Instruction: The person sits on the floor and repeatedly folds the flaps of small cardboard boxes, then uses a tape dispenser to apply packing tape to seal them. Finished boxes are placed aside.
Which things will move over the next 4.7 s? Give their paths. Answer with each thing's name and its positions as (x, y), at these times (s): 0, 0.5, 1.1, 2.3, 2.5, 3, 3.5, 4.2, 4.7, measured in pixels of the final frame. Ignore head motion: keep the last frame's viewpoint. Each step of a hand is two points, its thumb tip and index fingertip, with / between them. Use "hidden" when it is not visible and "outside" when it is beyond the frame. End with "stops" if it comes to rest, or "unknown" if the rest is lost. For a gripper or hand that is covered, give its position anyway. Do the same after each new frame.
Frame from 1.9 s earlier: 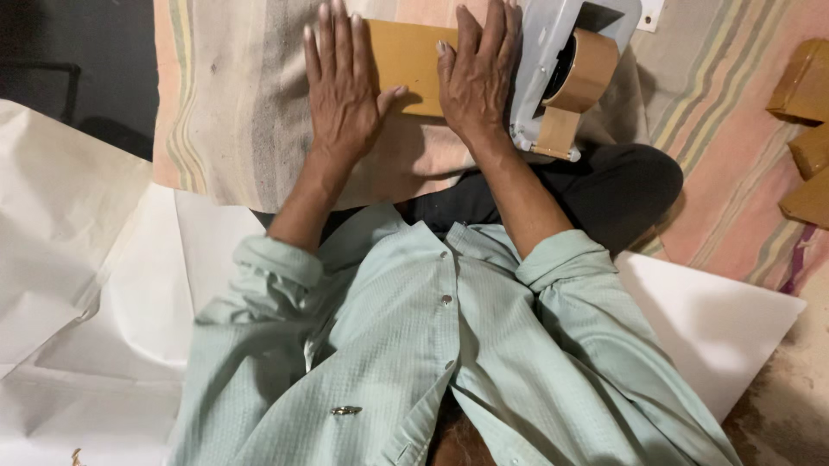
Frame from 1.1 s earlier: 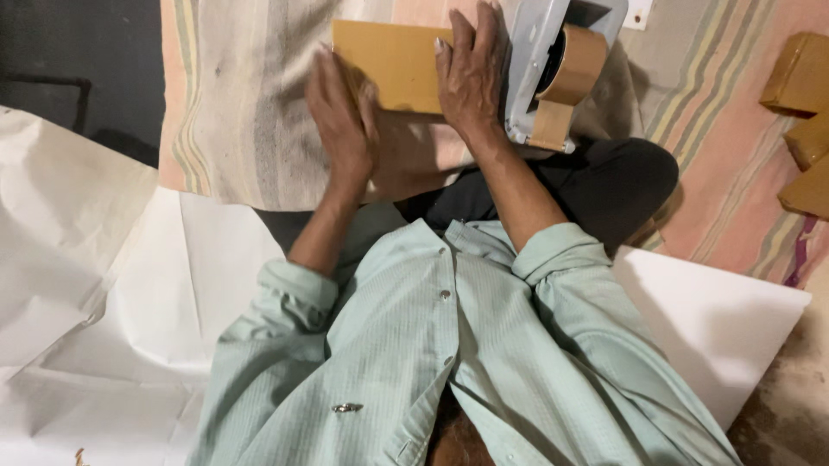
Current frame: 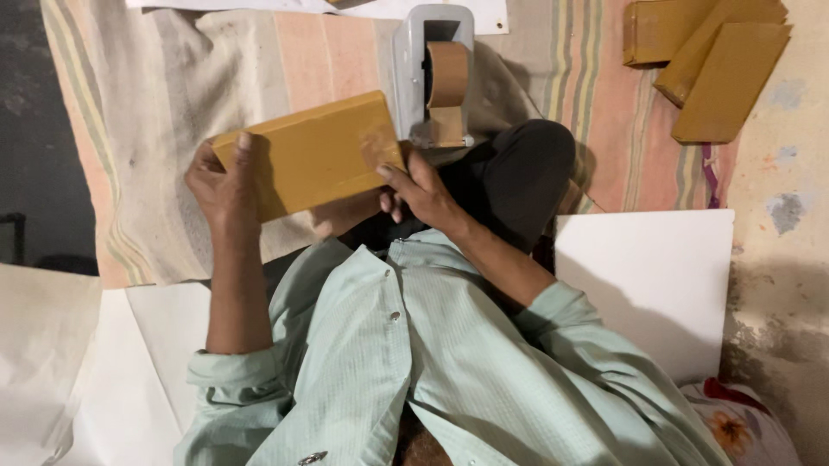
small brown cardboard box: (311, 153) (615, 23) hidden outside stops
small brown cardboard box: hidden hidden hidden outside outside (247, 60) (335, 187) (350, 194) (358, 191)
left hand: (245, 131)/(243, 139) (328, 140)/(327, 132) (310, 167)/(315, 168) outside outside (134, 6)/(153, 30) (260, 146)/(271, 115) (298, 127)/(317, 127) (317, 131)/(311, 134)
right hand: (381, 166)/(379, 159) (632, 67)/(610, 63) (493, 74)/(486, 66) (358, 217)/(352, 207) (357, 207)/(356, 198) (350, 181)/(380, 107) (351, 157)/(363, 90) (381, 121)/(371, 125) (370, 102)/(365, 123)

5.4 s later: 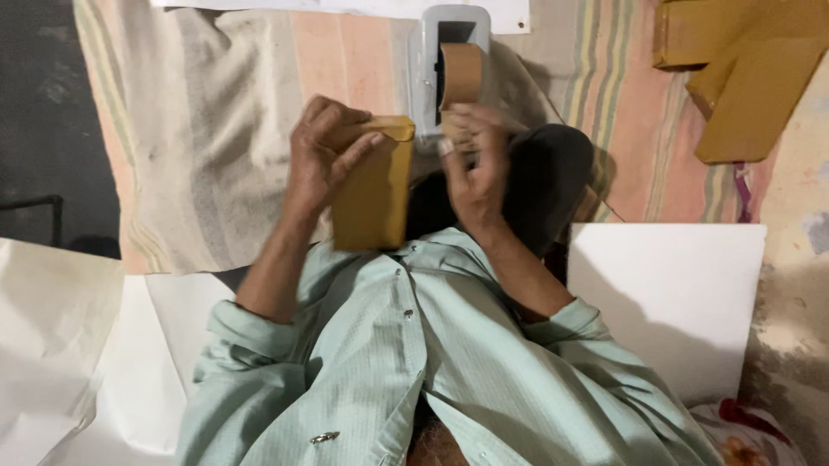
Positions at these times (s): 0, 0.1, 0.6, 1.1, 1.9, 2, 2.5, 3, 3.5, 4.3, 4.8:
small brown cardboard box: (372, 185) (362, 189) (353, 211) (354, 210) (352, 213) (351, 213) (336, 204) (338, 173) (340, 176) (323, 201) (322, 200)
strip of brown packing tape: hidden hidden (466, 136) (477, 146) (467, 180) (466, 181) (438, 195) (383, 183) (367, 186) (333, 184) (328, 185)
left hand: (383, 141)/(372, 120) (389, 154)/(386, 133) (412, 187)/(439, 134) (403, 181)/(446, 133) (405, 184)/(446, 132) (404, 183)/(445, 132) (392, 168)/(395, 90) (358, 174)/(304, 137) (358, 184)/(324, 149) (341, 217)/(334, 163) (319, 218)/(324, 162)
right hand: (448, 145)/(459, 124) (491, 123)/(495, 110) (464, 120)/(468, 137) (482, 136)/(482, 153) (470, 173)/(471, 188) (469, 175)/(470, 190) (441, 187)/(442, 196) (378, 165)/(386, 181) (356, 171)/(370, 188) (336, 195)/(342, 191) (337, 208)/(354, 211)

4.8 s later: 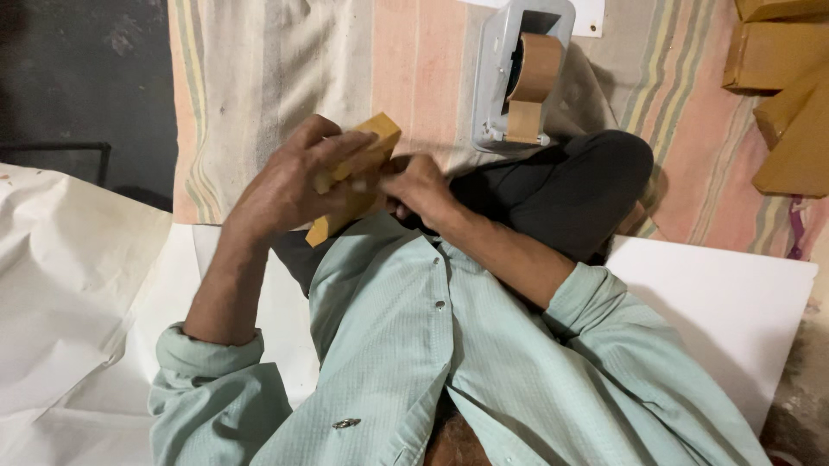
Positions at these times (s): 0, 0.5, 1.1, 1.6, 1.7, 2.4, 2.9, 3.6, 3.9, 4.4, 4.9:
small brown cardboard box: (355, 179) (344, 182) (338, 96) (378, 98) (378, 95) (379, 91) (383, 77) (383, 82) (373, 85) (364, 87) (356, 101)
strip of brown packing tape: (363, 163) (342, 157) hidden hidden hidden hidden hidden hidden hidden hidden hidden
left hand: (352, 196)/(365, 139) (324, 179)/(343, 126) (232, 15)/(257, 60) (377, 114)/(305, 68) (395, 147)/(323, 75) (343, 127)/(350, 66) (338, 126)/(343, 63) (367, 139)/(345, 71) (422, 147)/(395, 29) (423, 132)/(418, 14) (431, 133)/(429, 30)
right hand: (367, 188)/(383, 193) (350, 177)/(357, 129) (413, 138)/(420, 107) (410, 119)/(420, 100) (410, 112)/(417, 93) (420, 117)/(436, 69) (426, 111)/(444, 58) (435, 92)/(451, 55) (425, 100)/(445, 60) (441, 120)/(445, 70) (435, 95)/(429, 95)

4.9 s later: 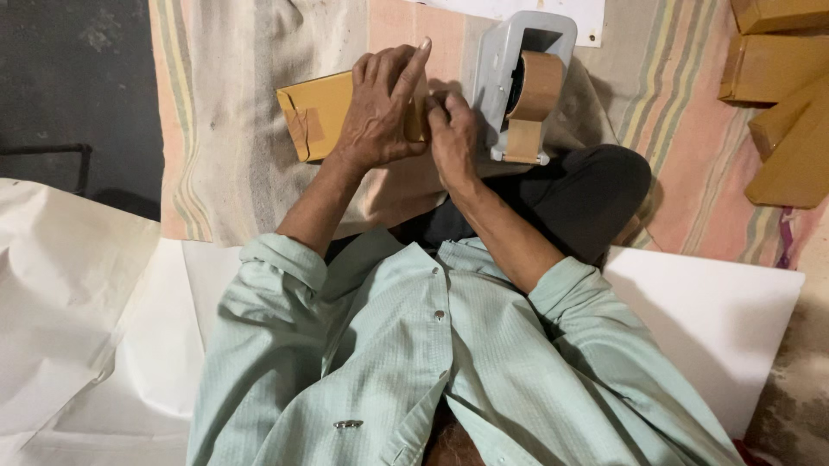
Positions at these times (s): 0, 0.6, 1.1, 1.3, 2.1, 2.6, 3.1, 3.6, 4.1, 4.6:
small brown cardboard box: (350, 111) (358, 105) (385, 101) (373, 85) (388, 105) (394, 106) (393, 103) (391, 90) (395, 71) (393, 80)
left hand: (426, 143)/(424, 44) (323, 101)/(253, 81) (331, 82)/(320, 72) (284, 89)/(296, 39) (348, 95)/(316, 63) (368, 71)/(347, 68) (359, 71)/(353, 50) (374, 64)/(355, 35) (384, 54)/(363, 44) (390, 62)/(358, 30)
right hand: (429, 105)/(423, 105) (421, 108)/(411, 93) (455, 87)/(455, 79) (477, 76)/(437, 67) (437, 97)/(444, 62) (426, 92)/(434, 58) (425, 87)/(429, 56) (408, 86)/(430, 46) (403, 79)/(421, 35) (421, 81)/(425, 38)

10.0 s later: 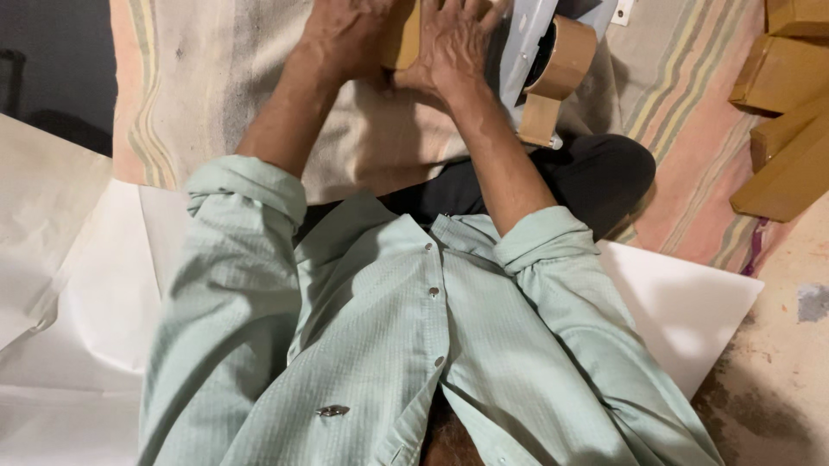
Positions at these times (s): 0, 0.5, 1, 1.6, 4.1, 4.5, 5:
small brown cardboard box: (404, 31) (409, 29) (414, 28) (628, 74) (808, 198) stops

